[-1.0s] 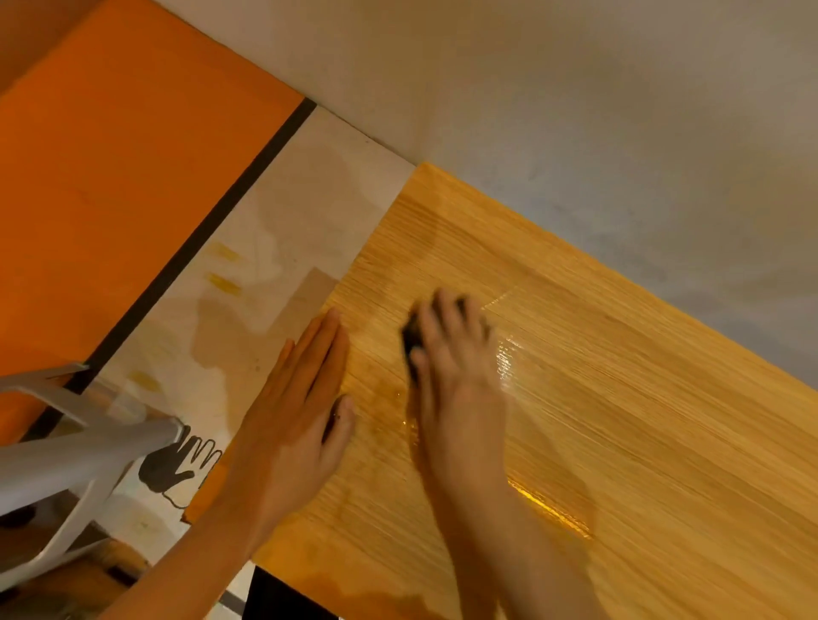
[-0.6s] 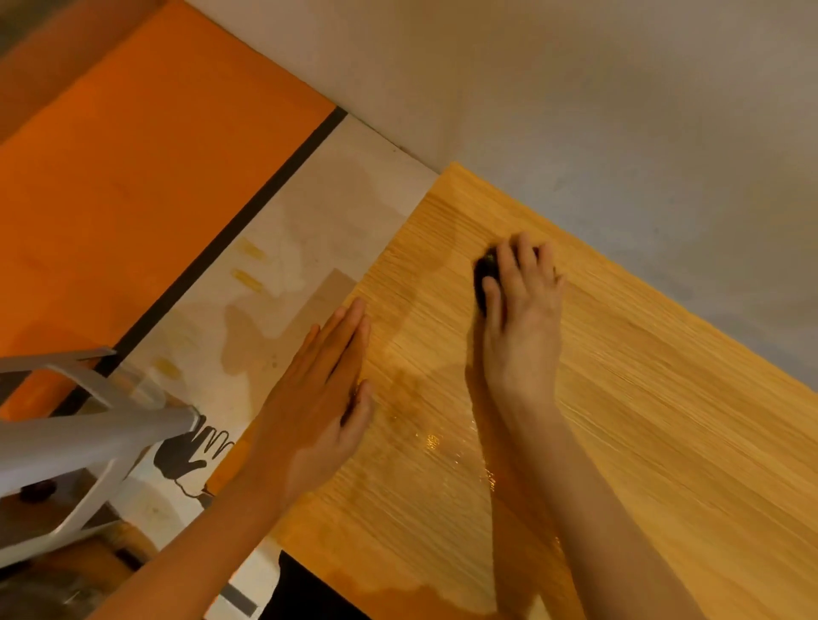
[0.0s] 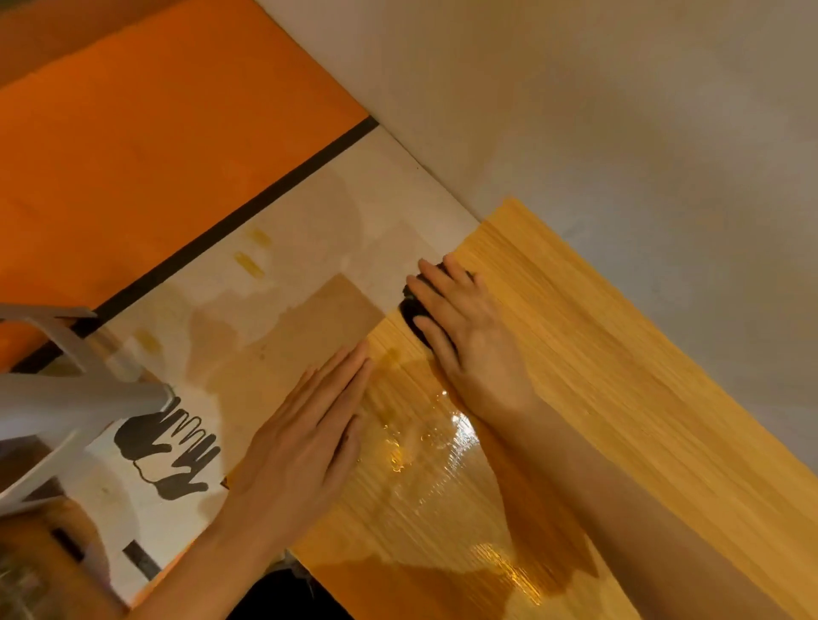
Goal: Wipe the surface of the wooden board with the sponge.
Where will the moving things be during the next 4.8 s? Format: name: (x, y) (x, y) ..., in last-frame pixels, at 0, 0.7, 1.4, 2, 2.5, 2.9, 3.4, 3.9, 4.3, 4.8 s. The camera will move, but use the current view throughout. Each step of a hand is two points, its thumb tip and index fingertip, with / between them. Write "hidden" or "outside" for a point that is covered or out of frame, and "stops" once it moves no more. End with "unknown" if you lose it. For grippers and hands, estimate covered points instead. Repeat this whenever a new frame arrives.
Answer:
black sponge: (435, 300) (467, 235) (366, 341) (504, 292) (534, 321) (530, 368) (411, 390) (339, 414) (383, 341) (359, 354)
left hand: (361, 416)/(367, 359) (365, 413)/(369, 358) (318, 420)/(320, 366) (325, 422)/(329, 364) (321, 422)/(328, 363) (321, 420)/(330, 360) (320, 418)/(323, 358) (287, 498)/(248, 428) (285, 492)/(245, 427) (269, 527)/(205, 474)
right hand: (420, 318)/(413, 280) (439, 227)/(453, 253) (349, 362)/(349, 318) (489, 289)/(500, 257) (521, 313)/(535, 284) (515, 366)/(527, 330) (393, 393)/(402, 347) (320, 433)/(317, 383) (365, 347)/(363, 307) (336, 356)/(333, 325)

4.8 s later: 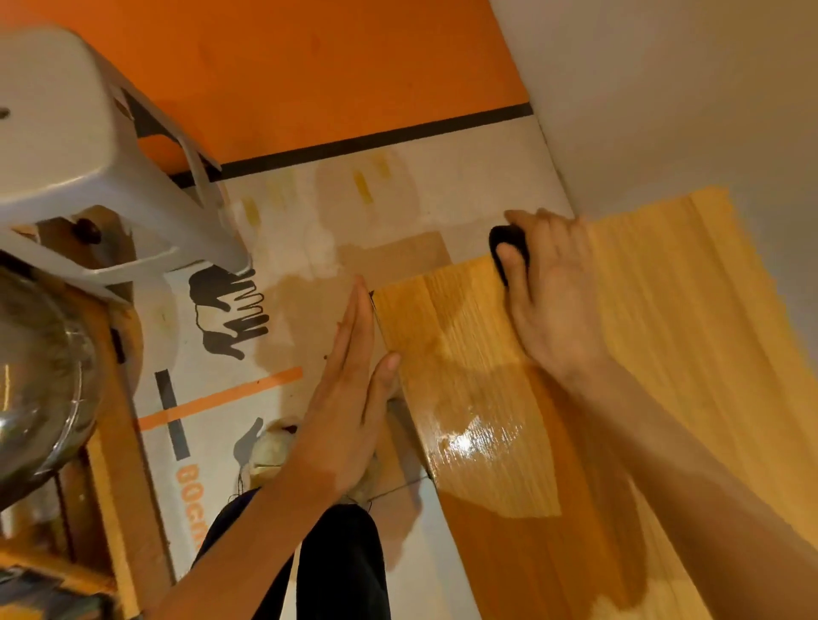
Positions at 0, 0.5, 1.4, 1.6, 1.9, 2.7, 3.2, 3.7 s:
black sponge: (525, 249) (456, 267) (415, 380) (401, 311) (444, 423) (551, 362) (505, 293) (532, 327)
left hand: (395, 350)/(359, 277) (393, 347)/(361, 281) (350, 335)/(373, 282) (354, 332)/(376, 280) (378, 335)/(364, 270) (402, 350)/(368, 278) (404, 347)/(378, 276) (410, 352)/(387, 272)
right hand: (509, 237)/(510, 214) (423, 243)/(431, 249) (396, 388)/(410, 333) (387, 334)/(396, 280) (427, 442)/(437, 385) (536, 355)/(563, 313) (489, 289)/(505, 250) (511, 340)/(537, 288)

